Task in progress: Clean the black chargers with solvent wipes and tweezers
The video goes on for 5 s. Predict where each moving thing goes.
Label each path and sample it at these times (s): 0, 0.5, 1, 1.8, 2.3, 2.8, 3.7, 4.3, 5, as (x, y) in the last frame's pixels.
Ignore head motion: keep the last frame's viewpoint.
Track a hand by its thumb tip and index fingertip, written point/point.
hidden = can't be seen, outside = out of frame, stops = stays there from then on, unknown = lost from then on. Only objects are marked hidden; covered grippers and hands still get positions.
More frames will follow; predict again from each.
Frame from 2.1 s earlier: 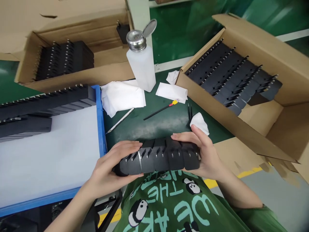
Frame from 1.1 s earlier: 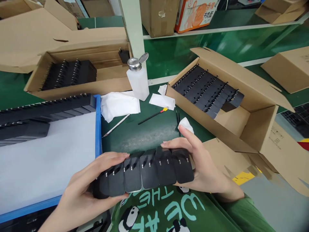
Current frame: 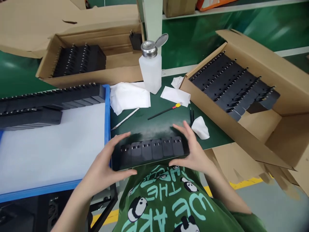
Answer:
row of black chargers: (152, 151) (152, 151) (150, 150) (152, 150) (151, 150) (151, 151) (150, 151) (159, 149) (159, 185)
left hand: (133, 165)/(126, 134) (130, 168)/(116, 138) (131, 166)/(121, 138) (134, 164)/(126, 137) (133, 164)/(126, 138) (134, 161)/(127, 136) (139, 164)/(133, 138) (151, 155)/(148, 143) (136, 181)/(121, 171)
right hand: (169, 165)/(184, 121) (176, 160)/(191, 125) (169, 160)/(176, 128) (172, 160)/(177, 129) (170, 160)/(173, 129) (170, 159)/(171, 133) (167, 156)/(167, 136) (167, 153)/(167, 138) (172, 212)/(183, 175)

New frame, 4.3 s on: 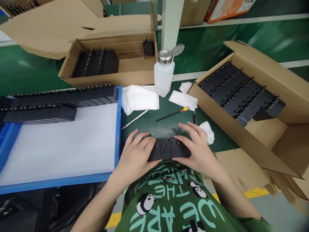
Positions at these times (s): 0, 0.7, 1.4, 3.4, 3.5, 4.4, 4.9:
row of black chargers: (167, 150) (181, 178) hidden (209, 153) (208, 156) (184, 146) (185, 152)
single black charger: hidden hidden hidden hidden hidden (95, 75) (148, 145)
left hand: (160, 155)/(157, 144) (156, 174)/(152, 161) unknown
right hand: (175, 155)/(175, 140) (190, 203)/(210, 164) unknown

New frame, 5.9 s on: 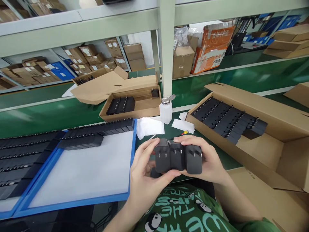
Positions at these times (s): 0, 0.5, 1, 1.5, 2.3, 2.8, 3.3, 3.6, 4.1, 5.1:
row of black chargers: (185, 159) (183, 158) (179, 156) (179, 155) (176, 157) (176, 159) (186, 154) (202, 153) (207, 156) (195, 166)
single black charger: (162, 157) (160, 156) (156, 157) (157, 157) (154, 160) (153, 161) (147, 151) (97, 105) hidden hidden
left hand: (174, 169)/(160, 141) (170, 168)/(159, 140) (164, 166)/(156, 142) (166, 166)/(157, 141) (163, 168)/(153, 144) (164, 170)/(152, 145) (151, 150)/(140, 137) (100, 105)/(96, 105) (109, 108)/(103, 107) (173, 174)/(170, 152)
right hand: (177, 171)/(181, 145) (175, 173)/(179, 146) (173, 173)/(179, 136) (171, 172)/(172, 138) (168, 174)/(169, 141) (168, 177)/(169, 143) (176, 166)/(177, 141) (190, 160)/(194, 141) (195, 161)/(200, 143) (194, 175)/(196, 159)

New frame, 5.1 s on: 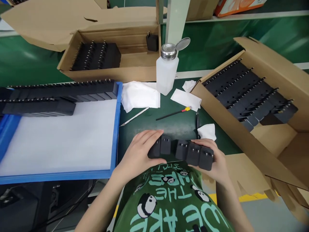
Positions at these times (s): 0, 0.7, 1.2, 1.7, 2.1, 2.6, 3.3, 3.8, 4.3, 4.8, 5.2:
row of black chargers: (193, 154) (163, 154) (160, 155) (164, 155) (168, 156) (171, 156) (187, 166) (172, 185) (163, 193) (162, 200) (169, 210)
left hand: (164, 158)/(164, 134) (147, 163)/(145, 135) (146, 158)/(148, 139) (159, 161)/(159, 136) (167, 157)/(168, 139) (173, 157)/(172, 140) (190, 178)/(194, 154) outside/(185, 193) outside/(163, 223) unknown
right hand: (189, 160)/(195, 145) (178, 165)/(184, 133) (176, 164)/(179, 136) (176, 163)/(181, 137) (179, 166)/(184, 136) (182, 169)/(188, 135) (200, 177)/(219, 151) (196, 223)/(220, 211) unknown

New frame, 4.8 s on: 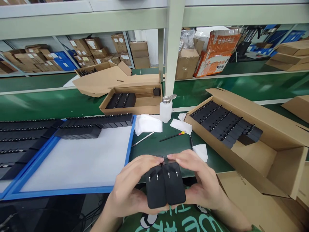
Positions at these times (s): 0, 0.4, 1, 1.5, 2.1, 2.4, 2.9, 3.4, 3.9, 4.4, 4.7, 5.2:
row of black chargers: (165, 184) (178, 208) (189, 221) (172, 179) hidden hidden hidden hidden (176, 166) (158, 168) stops
left hand: (174, 208)/(162, 166) (183, 224)/(168, 174) (187, 231)/(174, 179) (174, 189)/(170, 159) (175, 139)/(192, 105) unknown
right hand: (170, 210)/(177, 162) (174, 219)/(185, 171) (182, 205)/(191, 175) (179, 177)/(182, 159) (193, 128)/(219, 107) unknown

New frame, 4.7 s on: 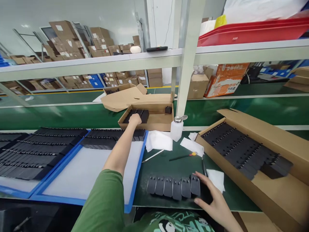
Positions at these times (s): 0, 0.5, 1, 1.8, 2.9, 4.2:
black plug charger: hidden (171, 138) (186, 193) (180, 189) (202, 187) (206, 184)
black plug charger: hidden hidden hidden hidden (185, 186) (140, 115)
left hand: (144, 120)/(140, 117) (161, 134)/(162, 139) (194, 230)/(189, 170) (187, 210)/(185, 170) (194, 205)/(194, 173) (142, 114)/(138, 112)
right hand: (197, 195)/(197, 172) (181, 172)/(190, 138) (177, 206)/(177, 168) (178, 203)/(178, 157) (201, 194)/(199, 169) (203, 190)/(207, 174)

